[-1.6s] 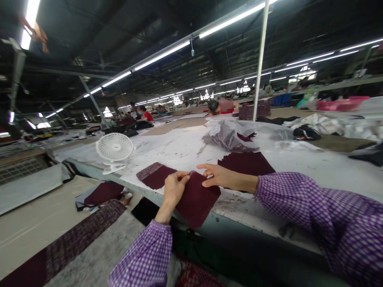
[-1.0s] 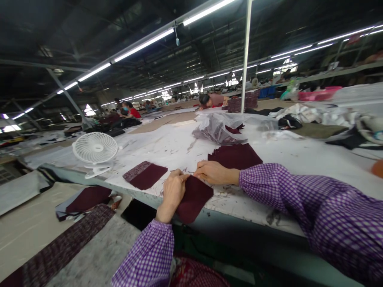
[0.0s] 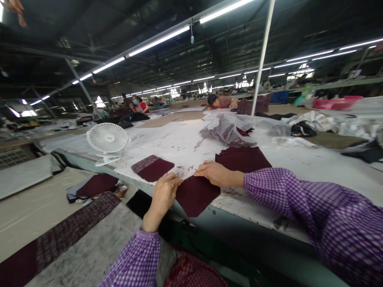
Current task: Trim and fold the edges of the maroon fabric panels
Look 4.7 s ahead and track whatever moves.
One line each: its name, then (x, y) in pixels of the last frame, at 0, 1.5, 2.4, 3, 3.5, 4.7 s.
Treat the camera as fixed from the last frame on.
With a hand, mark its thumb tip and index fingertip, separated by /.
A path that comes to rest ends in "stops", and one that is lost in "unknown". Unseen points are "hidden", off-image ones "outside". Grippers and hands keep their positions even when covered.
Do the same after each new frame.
maroon fabric panel: (197, 195) (193, 192) (192, 193) (192, 193) (193, 191) (240, 165)
left hand: (180, 181)/(184, 184) (173, 176)/(176, 177) (172, 180)/(175, 184) (175, 182)/(175, 186) (171, 187)/(175, 181) (149, 170)/(152, 172)
right hand: (208, 174)/(196, 178) (186, 179)/(179, 179) (186, 180)/(178, 184) (186, 179)/(178, 184) (190, 180)/(177, 171) (229, 146)/(227, 146)

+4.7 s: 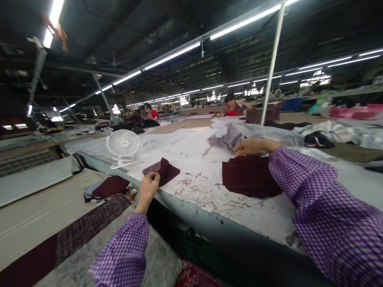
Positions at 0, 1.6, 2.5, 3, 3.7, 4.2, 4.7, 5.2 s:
maroon fabric panel: (250, 175) (253, 168) stops
maroon fabric panel: (163, 171) (181, 179) (175, 177) (143, 181) (202, 200) (208, 203) stops
small stack of maroon panels: (168, 174) (182, 183) (179, 184) (178, 181) stops
left hand: (159, 175)/(161, 177) (172, 179)/(174, 182) (165, 173)/(164, 175) (137, 178)/(137, 184) (195, 200)/(196, 194) (198, 183)/(202, 179) (199, 184)/(207, 182) (202, 184)/(208, 183)

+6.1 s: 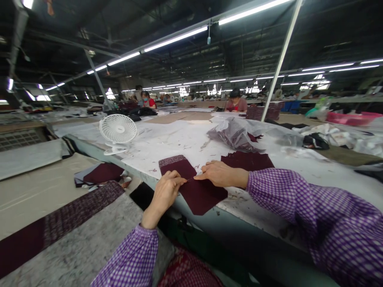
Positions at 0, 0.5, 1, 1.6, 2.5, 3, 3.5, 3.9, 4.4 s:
maroon fabric panel: (202, 195) (202, 196) (201, 196) (202, 194) (193, 194) (176, 210) (177, 215) stops
left hand: (184, 180)/(187, 183) (177, 183)/(180, 184) (166, 183)/(170, 182) (175, 182)/(177, 186) (172, 177)/(166, 174) (167, 198)/(170, 198) (166, 199)/(167, 199) (165, 200)/(165, 201) (166, 200)/(167, 202)
right hand: (208, 176)/(195, 178) (203, 177)/(185, 180) (200, 175)/(180, 183) (200, 180)/(190, 174) (176, 170)/(174, 173) (170, 187)/(169, 195) (170, 189)/(171, 197) (170, 189)/(170, 201) (169, 190)/(172, 201)

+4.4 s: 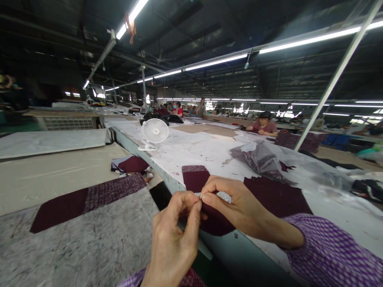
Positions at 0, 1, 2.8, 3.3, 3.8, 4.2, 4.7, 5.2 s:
maroon fabric panel: (215, 218) (208, 229) (278, 202) (288, 192) stops
maroon fabric panel: (196, 177) (196, 177) (201, 177) (200, 176) (198, 176) (198, 176) (196, 175) (145, 172)
left hand: (199, 203)/(200, 206) (186, 188)/(186, 181) (202, 187)/(201, 189) (202, 185)/(202, 186) (197, 183)/(200, 183) (198, 181)/(199, 183) (191, 171)/(189, 172) (143, 167)/(140, 168)
right hand: (203, 195)/(204, 206) (203, 196)/(205, 202) (258, 183)/(258, 182) (254, 173)/(250, 176) (230, 179)/(226, 182) (208, 178)/(203, 177) (205, 182)/(203, 182) (205, 184)/(202, 179)

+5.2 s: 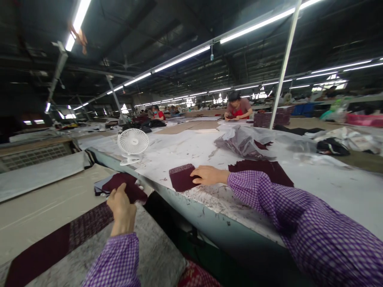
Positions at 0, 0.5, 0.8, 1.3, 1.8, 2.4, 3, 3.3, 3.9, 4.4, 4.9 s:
maroon fabric panel: (129, 187) (205, 193) (217, 202) (219, 201) (222, 202) (217, 201) (210, 203) (209, 203) (207, 204) (208, 203) (215, 200)
left hand: (126, 183)/(122, 185) (213, 204)/(216, 203) (200, 182)/(199, 178) (207, 183)/(211, 180) (209, 183)/(212, 186) (194, 187)/(199, 189) (193, 189)/(195, 190) (191, 191)/(193, 192) (187, 192)/(189, 194) (187, 199)/(191, 192) (191, 184)/(189, 190)
right hand: (194, 181)/(191, 177) (207, 189)/(203, 175) (215, 190)/(204, 174) (221, 181)/(217, 183) (219, 178)/(214, 180) (219, 183)/(211, 185) (213, 187)/(198, 188) (213, 186)/(195, 189) (212, 185)/(194, 189) (207, 190)/(197, 187) (211, 185)/(210, 186)

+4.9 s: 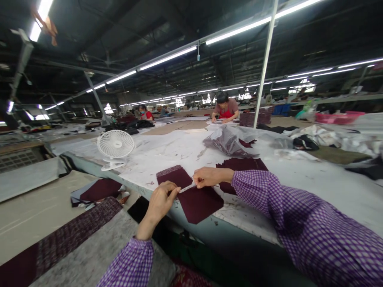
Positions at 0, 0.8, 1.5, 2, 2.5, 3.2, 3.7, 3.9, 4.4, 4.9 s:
maroon fabric panel: (200, 203) (223, 187) (247, 169) stops
maroon fabric panel: (174, 176) (175, 177) (174, 178) (174, 178) (121, 185) (197, 199) (199, 204) stops
left hand: (179, 187)/(178, 193) (174, 181)/(176, 182) (173, 181)/(174, 183) (168, 178)/(168, 180) (117, 182)/(114, 181) (195, 202)/(199, 206) (193, 183)/(197, 180) (194, 184)/(198, 182) (196, 184)/(199, 188) (190, 186)/(195, 187)

